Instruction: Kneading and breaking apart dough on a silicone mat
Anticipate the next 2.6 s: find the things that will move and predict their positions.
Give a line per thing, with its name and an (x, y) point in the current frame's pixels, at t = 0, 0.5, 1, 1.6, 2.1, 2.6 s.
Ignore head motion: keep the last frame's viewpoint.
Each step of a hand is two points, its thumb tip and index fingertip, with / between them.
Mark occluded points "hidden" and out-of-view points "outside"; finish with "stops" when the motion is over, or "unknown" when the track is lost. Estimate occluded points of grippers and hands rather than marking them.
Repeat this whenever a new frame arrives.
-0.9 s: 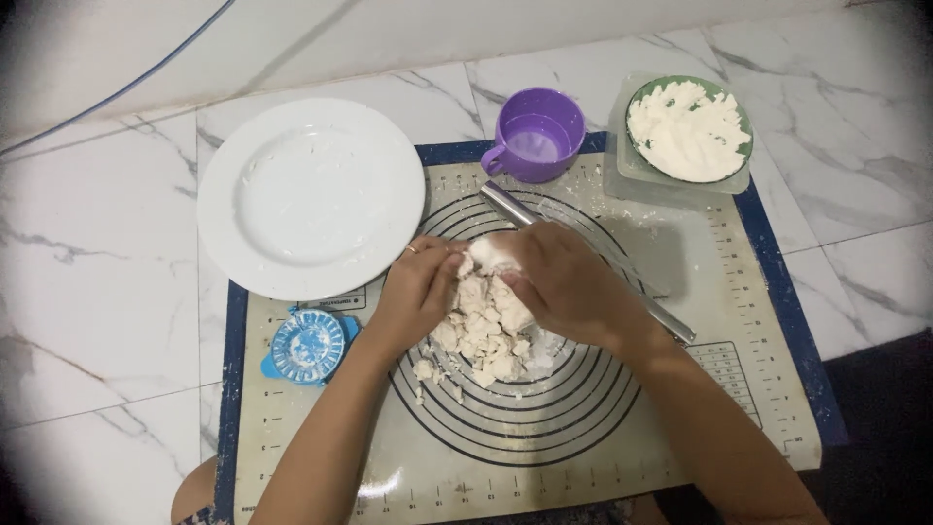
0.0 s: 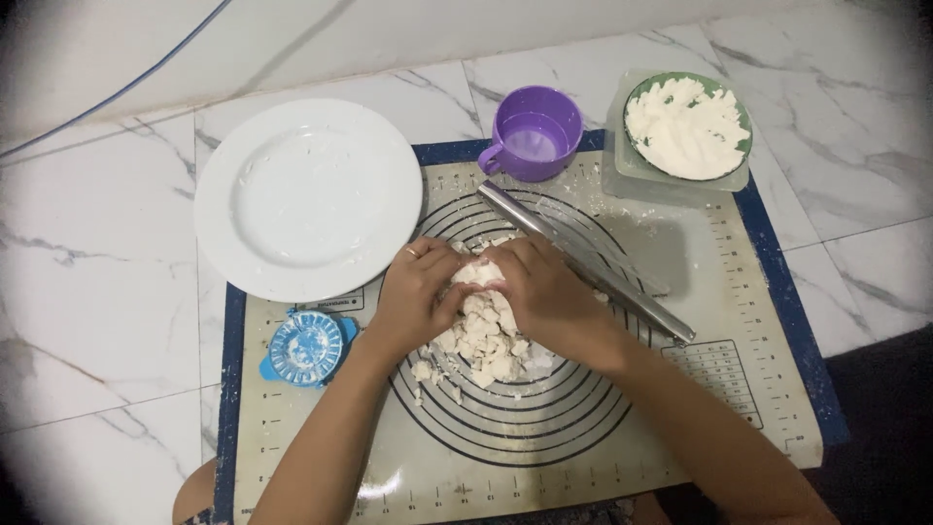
crumbly white dough: (485, 314) (486, 314) (492, 310) (497, 306) stops
left hand: (482, 282)/(476, 264) (476, 275)/(474, 268) (478, 284)/(478, 267) (508, 364)/(478, 240) (509, 340)/(485, 246) (506, 311)/(489, 252)
right hand: (488, 283)/(484, 256) (493, 263)/(499, 255) (512, 273)/(503, 239) (525, 343)/(494, 246) (527, 330)/(517, 255) (532, 299)/(543, 256)

